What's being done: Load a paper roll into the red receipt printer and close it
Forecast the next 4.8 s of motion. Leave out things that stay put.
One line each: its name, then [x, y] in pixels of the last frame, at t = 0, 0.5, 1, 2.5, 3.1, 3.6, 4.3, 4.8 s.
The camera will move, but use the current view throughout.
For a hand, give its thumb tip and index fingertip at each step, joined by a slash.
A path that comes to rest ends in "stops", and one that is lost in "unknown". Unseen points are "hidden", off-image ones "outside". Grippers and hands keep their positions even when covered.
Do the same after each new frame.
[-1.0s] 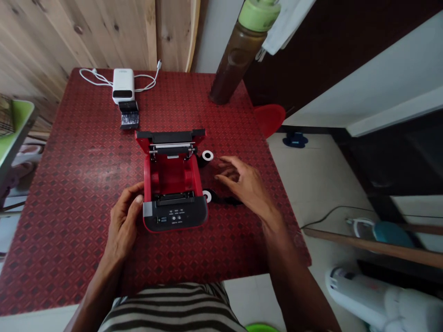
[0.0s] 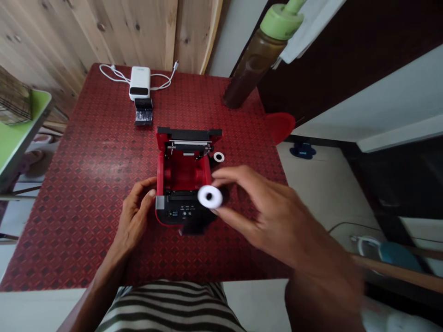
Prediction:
black paper roll with white core: [211, 197] [183, 175] [183, 175] hidden hidden hidden hidden [183, 176]
left hand: [156, 187]/[159, 180] [155, 189]/[160, 181] [155, 188]/[160, 181] [167, 171]/[156, 150] [170, 184]/[167, 165] [162, 198]/[160, 176] stops
right hand: [217, 197]/[207, 181] [186, 174]/[181, 178] [190, 173]/[175, 177] [200, 204]/[191, 201] [194, 203]/[190, 200] [202, 226]/[215, 201] [192, 222]/[205, 197] [203, 223]/[213, 196]

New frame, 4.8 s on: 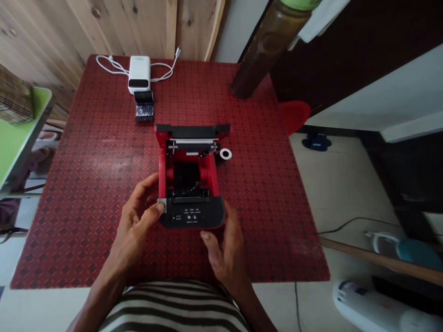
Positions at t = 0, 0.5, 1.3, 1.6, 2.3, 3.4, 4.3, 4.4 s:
black paper roll with white core: [224, 156] [224, 156] [224, 156] [224, 156] [224, 156] [241, 155] [202, 185] [191, 184]
black paper roll with white core: [186, 176] [185, 167] [185, 174] [201, 184] [226, 198] stops
right hand: [207, 226]/[219, 197] [196, 171]/[188, 171] [186, 176]/[182, 175] [206, 187]/[199, 180] [225, 207]/[217, 200] [229, 160]/[234, 153] [200, 195]/[197, 183] [195, 188]/[184, 178]

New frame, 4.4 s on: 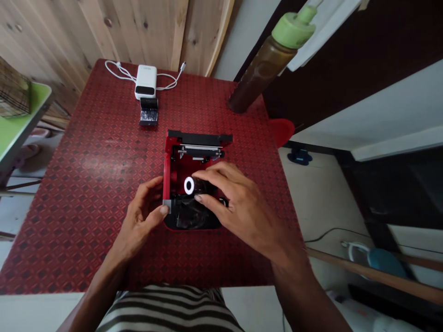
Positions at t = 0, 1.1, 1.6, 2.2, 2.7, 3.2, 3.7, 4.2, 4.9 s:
black paper roll with white core: [197, 186] [188, 182] [188, 179] [194, 184] hidden hidden hidden hidden [191, 187]
left hand: [169, 202]/[165, 179] [169, 202]/[165, 180] [169, 203]/[167, 181] [173, 137]/[173, 153] [178, 187]/[173, 167] [173, 189]/[168, 167] [168, 201]/[164, 175] [171, 199]/[167, 174] [169, 205]/[167, 176]
right hand: [200, 191]/[190, 181] [193, 177]/[183, 184] [195, 193]/[191, 203] [214, 202]/[199, 205] [211, 209]/[198, 210] [211, 213]/[202, 204] [215, 227]/[232, 205] [213, 227]/[235, 204] [203, 183]/[190, 181]

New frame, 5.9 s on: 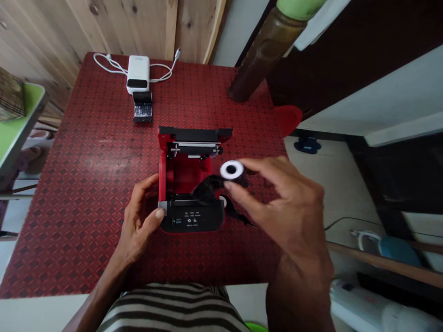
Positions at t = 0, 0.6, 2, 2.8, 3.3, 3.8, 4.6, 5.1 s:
black paper roll with white core: [232, 173] [226, 167] stops
black paper roll with white core: [223, 201] [223, 201] [199, 185] [185, 179] stops
left hand: [162, 206]/[160, 176] [162, 204]/[160, 175] [164, 206]/[162, 177] [164, 205]/[162, 177] [165, 207]/[162, 178] [153, 133]/[165, 126] [173, 191]/[167, 167] [163, 204]/[159, 175]
right hand: [227, 178]/[229, 168] [218, 170]/[222, 165] [206, 189]/[193, 183] [193, 178]/[177, 180] [187, 189]/[186, 202] [205, 203]/[198, 212] [207, 205]/[196, 211] [223, 224]/[236, 199]

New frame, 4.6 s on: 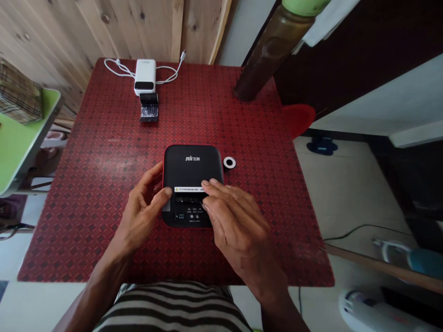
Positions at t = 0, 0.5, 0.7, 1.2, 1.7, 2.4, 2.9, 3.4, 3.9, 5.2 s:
black paper roll with white core: [228, 163] [228, 163] [228, 163] [228, 163] [228, 163] [228, 163] [228, 163] [228, 163] [228, 163] [197, 180]
black paper roll with white core: [188, 174] [188, 174] [188, 174] [188, 174] [188, 174] [188, 174] [189, 176] [262, 198] [226, 198] hidden
left hand: [176, 187]/[172, 164] [167, 199]/[164, 171] [167, 198]/[165, 172] [169, 195]/[165, 171] [169, 199]/[166, 170] stops
right hand: [210, 201]/[199, 206] [226, 221]/[239, 197] [207, 227]/[218, 200] [203, 224]/[215, 198] [240, 220]/[234, 188] [206, 168]/[201, 169] [191, 173]/[187, 176] [247, 207]/[250, 190] [226, 206]/[216, 196] [203, 185]/[190, 182]

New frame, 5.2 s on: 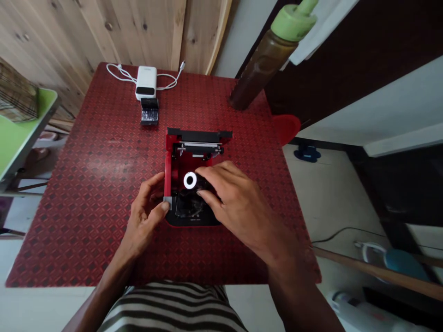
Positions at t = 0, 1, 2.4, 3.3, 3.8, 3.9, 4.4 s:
black paper roll with white core: [197, 181] [190, 179] hidden hidden hidden [189, 190] [189, 190]
left hand: [170, 199]/[166, 175] [169, 198]/[167, 175] [176, 184]/[170, 165] [169, 198]/[166, 174] [170, 195]/[167, 175] [171, 194]/[168, 174] [171, 199]/[168, 174]
right hand: [203, 186]/[191, 183] [204, 179]/[178, 182] [207, 203]/[196, 202] [208, 226]/[228, 202] [206, 224]/[229, 204] [205, 224]/[228, 204] [228, 192]/[215, 184]

